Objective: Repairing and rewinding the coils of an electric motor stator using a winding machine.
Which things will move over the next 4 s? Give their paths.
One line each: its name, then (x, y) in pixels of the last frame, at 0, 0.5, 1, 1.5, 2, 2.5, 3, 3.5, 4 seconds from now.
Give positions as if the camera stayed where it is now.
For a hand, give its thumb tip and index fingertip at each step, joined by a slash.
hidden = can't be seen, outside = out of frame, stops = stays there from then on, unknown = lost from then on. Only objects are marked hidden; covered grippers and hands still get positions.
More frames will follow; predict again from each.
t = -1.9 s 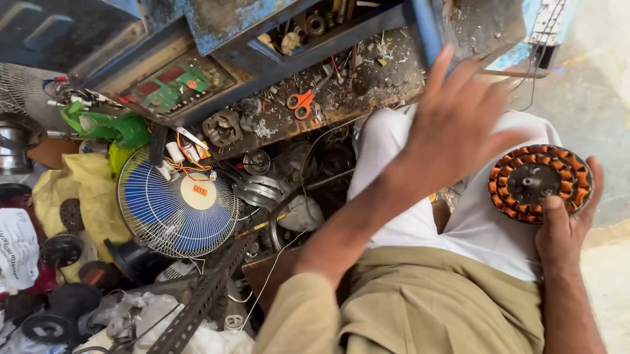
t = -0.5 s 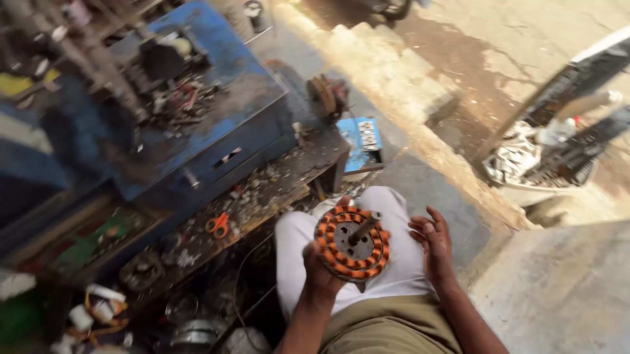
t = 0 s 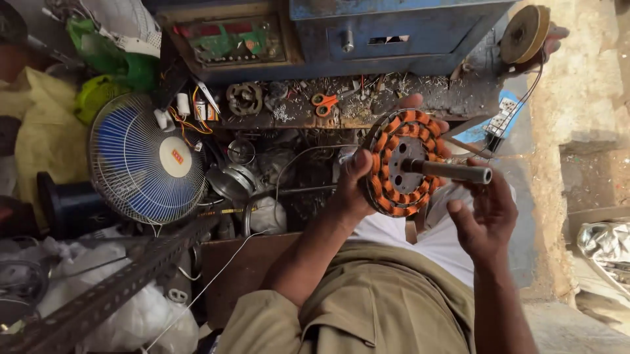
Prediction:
round fan stator with copper coils and shaft: (406, 163) (325, 191) (309, 184) (322, 191) (342, 194) (362, 209) (388, 192) (433, 233) (419, 224)
left hand: (361, 156)/(415, 110) (286, 209)/(316, 127) (332, 228)/(283, 134) (351, 236)/(292, 147) (366, 245)/(332, 150) (378, 247)/(372, 163) (390, 239)/(382, 188) (317, 191)/(322, 173) (406, 285)/(411, 254)
right hand: (453, 204)/(471, 168) (371, 203)/(376, 162) (364, 181)/(354, 170) (391, 182)/(386, 167) (385, 201)/(382, 193) (414, 215)/(405, 157) (424, 222)/(399, 146) (515, 205)/(409, 165) (494, 197)/(389, 172)

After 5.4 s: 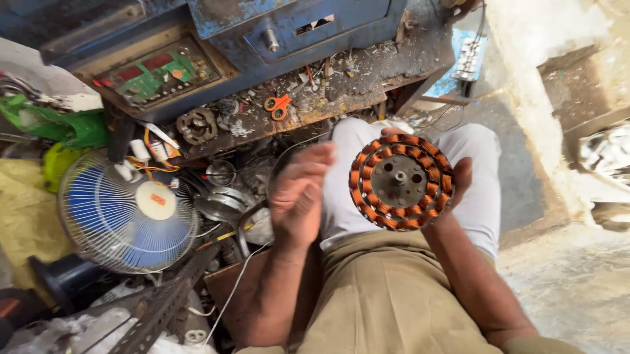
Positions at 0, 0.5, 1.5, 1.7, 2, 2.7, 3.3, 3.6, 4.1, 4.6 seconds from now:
round fan stator with copper coils and shaft: (401, 182) (390, 168) (387, 166) (391, 165) (392, 163) (385, 187) (363, 187) (370, 150) (519, 0) outside
left hand: (325, 199)/(330, 179) (403, 226)/(395, 191) (408, 207)/(408, 194) (409, 209)/(409, 197) (406, 210)/(405, 190) (392, 246)/(368, 140) (370, 242)/(346, 128) (342, 166)/(370, 83) outside outside
right hand: (471, 160)/(395, 133) (450, 141)/(385, 141) (445, 150)/(398, 140) (444, 150)/(395, 147) (440, 149)/(394, 145) (391, 204)/(400, 135) (398, 209)/(394, 200) (462, 145)/(462, 133) (469, 147)/(478, 149) (459, 177)/(465, 175)

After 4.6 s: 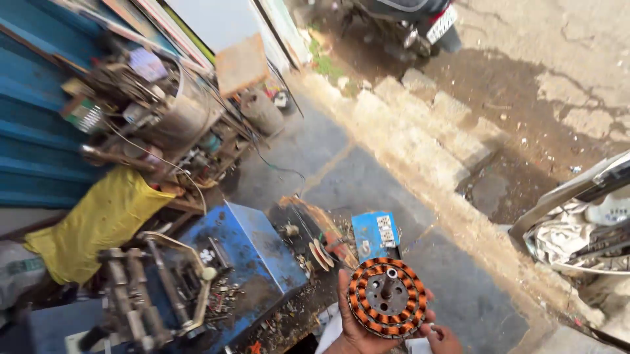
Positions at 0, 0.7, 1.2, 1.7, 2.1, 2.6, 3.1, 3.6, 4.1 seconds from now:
round fan stator with copper coils and shaft: (387, 297) (523, 283) outside outside outside outside outside outside outside
left hand: (337, 272)/(409, 272) outside/(475, 226) outside outside outside outside outside outside/(433, 277) outside/(488, 286)
right hand: (428, 332)/(436, 324) (609, 342)/(497, 217) outside/(585, 200) outside/(589, 227) outside/(572, 231) outside/(577, 221) outside/(546, 240) outside/(547, 232) outside/(548, 241)

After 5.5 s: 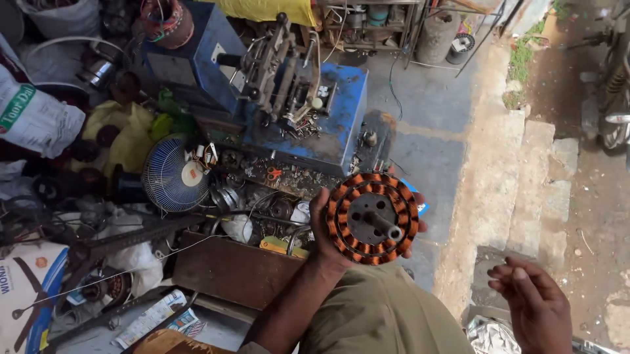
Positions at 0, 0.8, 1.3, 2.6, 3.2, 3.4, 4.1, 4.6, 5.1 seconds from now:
round fan stator with copper coils and shaft: (372, 218) (222, 57) outside (186, 6) outside stops
left hand: (317, 183)/(391, 167) (226, 102)/(258, 61) (188, 84)/(185, 54) (233, 110)/(246, 107) (243, 125)/(248, 126) (244, 126)/(248, 128) (215, 122)/(214, 119) (201, 98)/(196, 93) (230, 74)/(227, 64)
right hand: (519, 273)/(510, 260) (306, 133)/(311, 121) (360, 119)/(366, 112) (326, 151)/(334, 149) (321, 131)/(321, 122) (321, 132)/(320, 124) (323, 132)/(323, 125) (327, 133)/(327, 127) (327, 134)/(329, 131)

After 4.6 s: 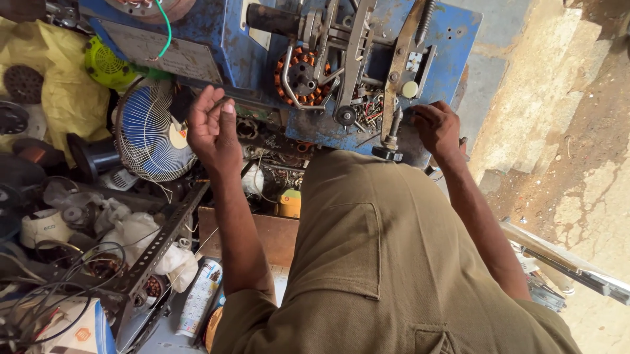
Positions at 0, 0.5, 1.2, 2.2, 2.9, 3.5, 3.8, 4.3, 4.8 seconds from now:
left hand: (228, 107)/(211, 91) (319, 120)/(308, 97) (327, 119)/(316, 95) (389, 114)/(388, 92) (387, 118)/(383, 100) (399, 138)/(399, 121) (392, 135)/(393, 124) (374, 121)/(373, 109) (363, 122)/(359, 116)
right hand: (415, 119)/(414, 107) (412, 118)/(414, 112) (415, 119)/(417, 114) (427, 90)/(433, 80) (441, 113)/(441, 105) (414, 131)/(417, 109) (406, 132)/(414, 116) (392, 141)/(390, 104) (390, 137)/(386, 106)

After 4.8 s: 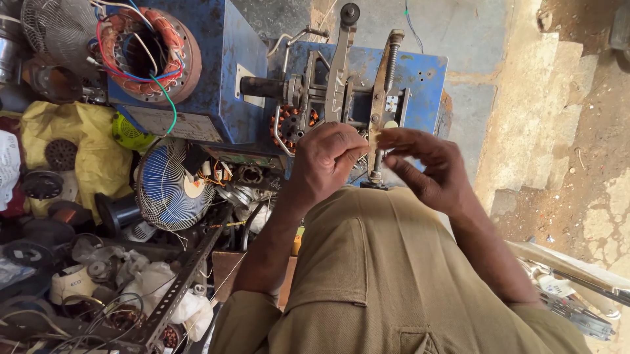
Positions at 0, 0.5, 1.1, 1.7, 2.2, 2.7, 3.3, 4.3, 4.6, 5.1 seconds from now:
left hand: (366, 148)/(362, 143) (316, 150)/(314, 149) (326, 149)/(324, 143) (376, 179)/(378, 165) (366, 134)/(368, 130) (366, 125)/(372, 115) (368, 122)/(373, 113) (334, 161)/(333, 159) (331, 142)/(326, 136) (374, 169)/(379, 147)
right hand: (392, 161)/(388, 133) (437, 168)/(442, 152) (393, 148)/(397, 138) (414, 150)/(406, 149) (417, 141)/(419, 134) (393, 154)/(392, 151) (389, 144)/(390, 138) (441, 138)/(439, 131) (441, 137)/(446, 129) (398, 181)/(402, 154)

